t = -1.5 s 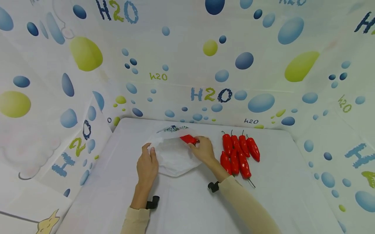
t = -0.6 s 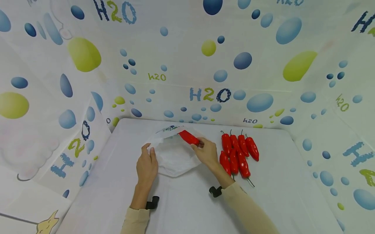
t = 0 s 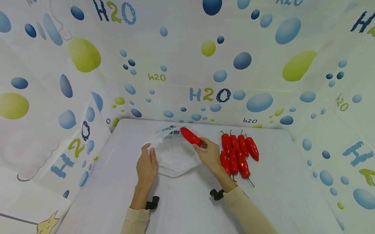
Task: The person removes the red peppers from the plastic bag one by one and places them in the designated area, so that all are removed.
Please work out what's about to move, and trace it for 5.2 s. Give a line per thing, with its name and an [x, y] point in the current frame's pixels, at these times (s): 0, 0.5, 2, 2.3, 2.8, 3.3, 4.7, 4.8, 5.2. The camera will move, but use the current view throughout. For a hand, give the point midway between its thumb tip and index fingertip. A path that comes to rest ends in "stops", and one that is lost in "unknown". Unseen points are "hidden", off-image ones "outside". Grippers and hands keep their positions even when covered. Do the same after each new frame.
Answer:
red pepper: [190, 136] [194, 136] [214, 138] [218, 140] [225, 143] [237, 148] [254, 160] [254, 160] [254, 163]
right hand: [191, 141] [195, 142] [215, 145] [219, 148] [226, 151] [236, 154] [251, 166] [251, 166] [251, 169]

